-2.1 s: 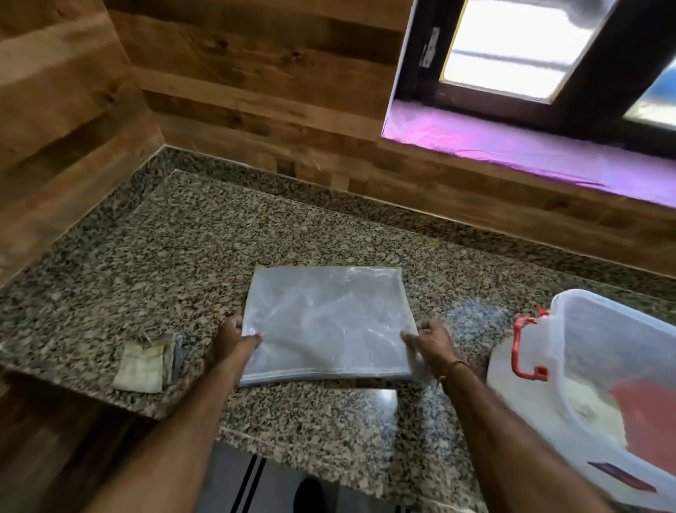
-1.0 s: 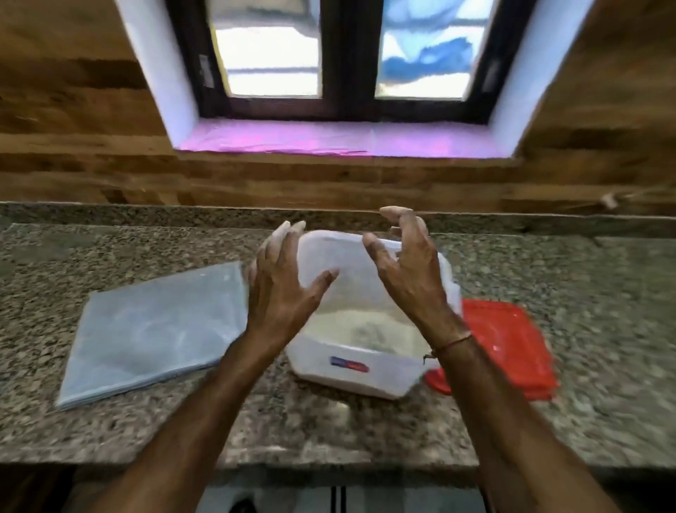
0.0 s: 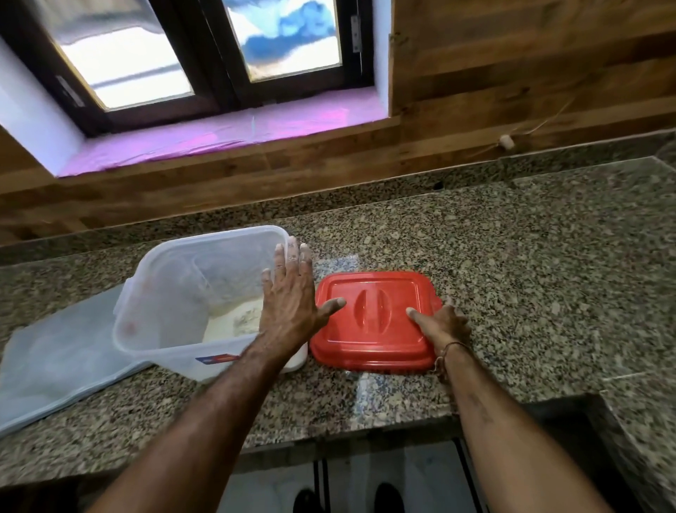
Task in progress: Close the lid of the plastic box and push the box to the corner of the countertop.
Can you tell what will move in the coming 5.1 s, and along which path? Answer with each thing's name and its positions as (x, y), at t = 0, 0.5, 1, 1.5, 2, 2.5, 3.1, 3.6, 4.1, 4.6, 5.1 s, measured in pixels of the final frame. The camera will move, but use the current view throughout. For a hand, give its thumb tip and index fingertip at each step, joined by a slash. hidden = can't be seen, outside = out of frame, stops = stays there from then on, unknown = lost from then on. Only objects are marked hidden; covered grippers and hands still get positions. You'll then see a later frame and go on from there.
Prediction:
translucent plastic box: (206, 305) (206, 305) (206, 305) (206, 305) (206, 305) (217, 352) (221, 351) (226, 274) (242, 243) (235, 236) (241, 228)
red box lid: (375, 319) (396, 250) (231, 260) (227, 281) (230, 280) (224, 283) (221, 282) (218, 217) (231, 190) (220, 184) (223, 180)
left hand: (345, 296)/(302, 242) (330, 255)/(287, 232) (142, 263)/(121, 260) (138, 288)/(120, 285) (141, 291)/(124, 302) (119, 291)/(114, 286) (127, 290)/(117, 278) (152, 214)/(147, 213) (177, 182)/(174, 189) (147, 201)/(137, 207) (31, 366)/outside
right hand: (402, 307)/(433, 309) (444, 262)/(457, 251) (274, 242)/(294, 226) (256, 265)/(282, 253) (252, 267)/(290, 254) (251, 265)/(293, 263) (245, 267)/(281, 268) (250, 197)/(269, 196) (255, 164)/(277, 171) (241, 178)/(283, 176) (105, 346)/(147, 320)

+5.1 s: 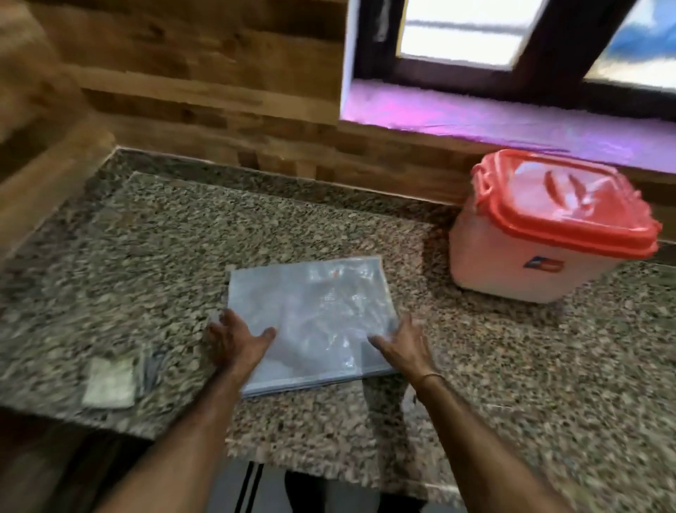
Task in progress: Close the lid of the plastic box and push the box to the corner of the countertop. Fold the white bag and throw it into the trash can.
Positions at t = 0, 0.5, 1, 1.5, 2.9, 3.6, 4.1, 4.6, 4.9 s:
white plastic bag: (312, 323) (325, 315) (333, 342) (326, 352) (337, 364) (339, 352) (333, 320) (316, 316) (315, 351)
left hand: (278, 326)/(222, 309) (284, 348)/(247, 330) (287, 307)/(273, 308) (274, 331)/(268, 333) (319, 393)/(285, 332) (313, 352)/(282, 336) (301, 322)/(299, 323) (289, 327)/(284, 343) (290, 372)/(268, 352)
right hand: (368, 337)/(400, 317) (378, 334)/(374, 340) (387, 344)/(382, 343) (386, 342)/(392, 358) (400, 354)/(411, 369) (365, 362)/(361, 366) (368, 333)/(365, 334) (357, 324)/(356, 339) (351, 367)/(361, 361)

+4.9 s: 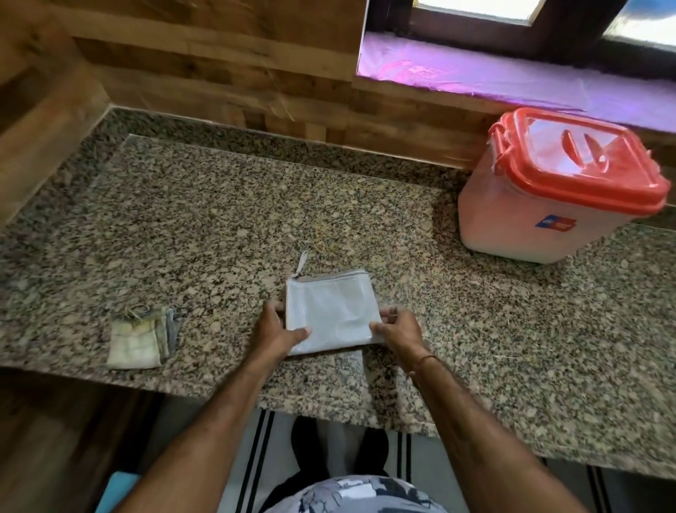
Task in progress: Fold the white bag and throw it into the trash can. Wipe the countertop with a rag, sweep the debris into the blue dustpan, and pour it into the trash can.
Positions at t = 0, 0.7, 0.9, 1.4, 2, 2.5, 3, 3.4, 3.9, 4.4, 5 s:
white plastic bag: (332, 312) (207, 388) (148, 464) outside outside outside (154, 497) stops
off-white and grey rag: (142, 338) (142, 338) (142, 338) (142, 338) (142, 338) (142, 338) (142, 338) (142, 338) (142, 338) (174, 322) (339, 330)
blue dustpan: (118, 491) (118, 491) (118, 491) (118, 491) outside (179, 467) (176, 503) outside (245, 471) (256, 468) (397, 489)
left hand: (311, 332)/(287, 314) (172, 476)/(156, 464) outside outside outside outside outside outside (177, 410)/(137, 393) (180, 343)/(161, 322) (337, 339)/(330, 320)
right hand: (368, 325)/(378, 320) (246, 423)/(255, 418) (176, 511)/(194, 491) outside outside (202, 498)/(213, 487) outside outside (275, 496)/(285, 498) (279, 508)/outside outside

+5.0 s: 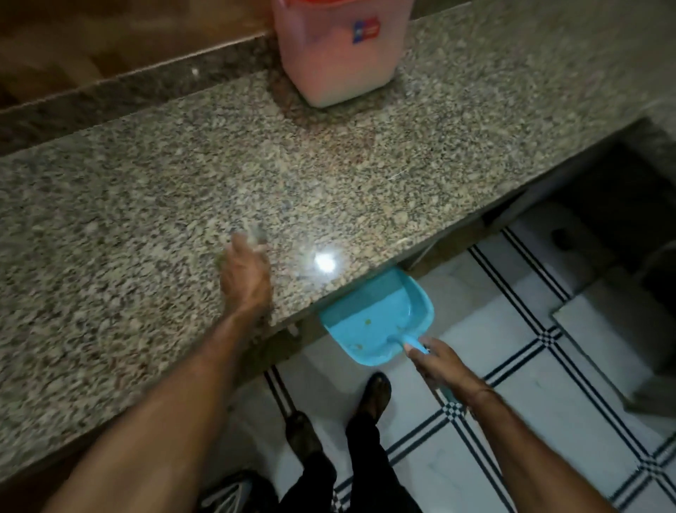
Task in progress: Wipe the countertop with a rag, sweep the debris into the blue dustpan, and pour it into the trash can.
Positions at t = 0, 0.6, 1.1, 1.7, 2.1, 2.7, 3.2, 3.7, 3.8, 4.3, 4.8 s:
off-white and grey rag: (254, 243) (286, 180) (345, 144) (349, 110) (446, 162) (467, 191) (453, 202) (474, 185) (460, 191) (368, 157) (399, 215)
blue dustpan: (377, 316) (417, 279) (426, 269) (433, 267) (438, 272) (443, 270) (439, 269) (439, 269) (440, 268) (432, 277) (415, 282)
left hand: (256, 249)/(239, 241) (293, 181)/(280, 183) (352, 146)/(344, 144) (355, 109)/(346, 114) (452, 156)/(447, 159) (475, 182)/(465, 194) (461, 193)/(455, 204) (477, 186)/(478, 188) (468, 195)/(465, 199) (367, 147)/(370, 159) (407, 211)/(401, 217)
right hand: (404, 345)/(411, 356) (450, 306)/(455, 310) (456, 286)/(459, 292) (460, 283)/(460, 285) (468, 293)/(466, 299) (473, 298)/(469, 309) (467, 298)/(467, 303) (475, 298)/(475, 301) (480, 298)/(480, 302) (476, 296)/(481, 301) (456, 299)/(460, 302)

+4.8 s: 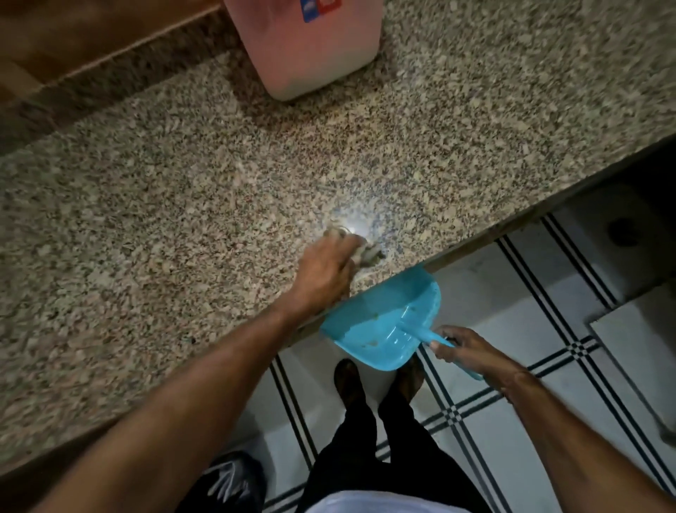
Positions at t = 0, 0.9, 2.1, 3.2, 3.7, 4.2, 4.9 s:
off-white and grey rag: (359, 249) (303, 260) (307, 216) (359, 241) (379, 268) (374, 266) (378, 259)
blue dustpan: (382, 319) (373, 331) (349, 324) (402, 338) (390, 339) (386, 346) (391, 344)
left hand: (363, 249)/(363, 250) (293, 261)/(289, 264) (303, 226)/(305, 221) (351, 247)/(351, 249) (370, 284)/(365, 274) (366, 275)/(356, 258) (366, 272)/(357, 259)
right hand: (429, 343)/(433, 347) (423, 339)/(429, 345) (392, 339)/(394, 341) (451, 348)/(456, 351) (427, 348)/(434, 353) (425, 354)/(438, 358) (432, 350)/(438, 352)

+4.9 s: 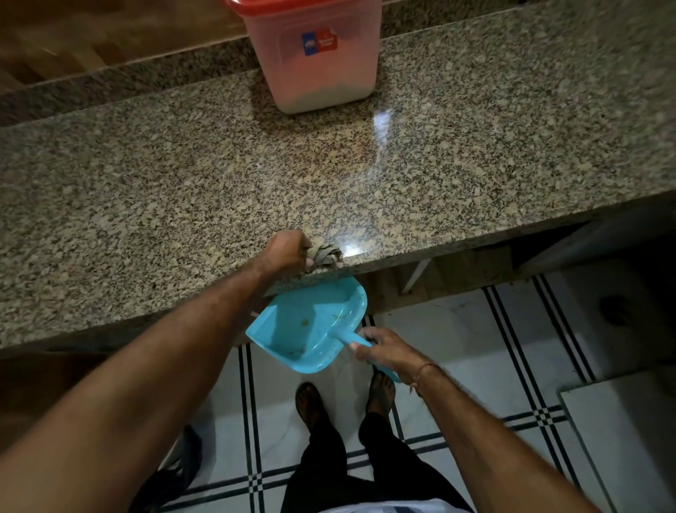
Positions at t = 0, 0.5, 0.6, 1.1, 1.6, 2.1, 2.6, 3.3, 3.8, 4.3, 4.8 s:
off-white and grey rag: (322, 254) (318, 258) (317, 256) (320, 267) (273, 306) (51, 495) outside (117, 511) (106, 504) (6, 496) outside
blue dustpan: (308, 324) (312, 322) (314, 322) (317, 326) (298, 342) (152, 460) (148, 469) (149, 461) (157, 457) stops
left hand: (308, 261)/(305, 250) (309, 264)/(308, 251) (313, 267)/(311, 259) (311, 272)/(313, 273) (266, 323)/(267, 313) (64, 505)/(61, 502) outside (125, 512)/outside (112, 510)/(106, 512) outside outside
right hand: (349, 343)/(355, 347) (350, 344)/(357, 347) (350, 345)/(357, 348) (346, 347)/(351, 352) (318, 372)/(323, 375) (161, 496)/(184, 482) (130, 483)/(138, 483) (166, 469)/(168, 468) (121, 483)/(136, 483) (26, 478)/(15, 492) outside

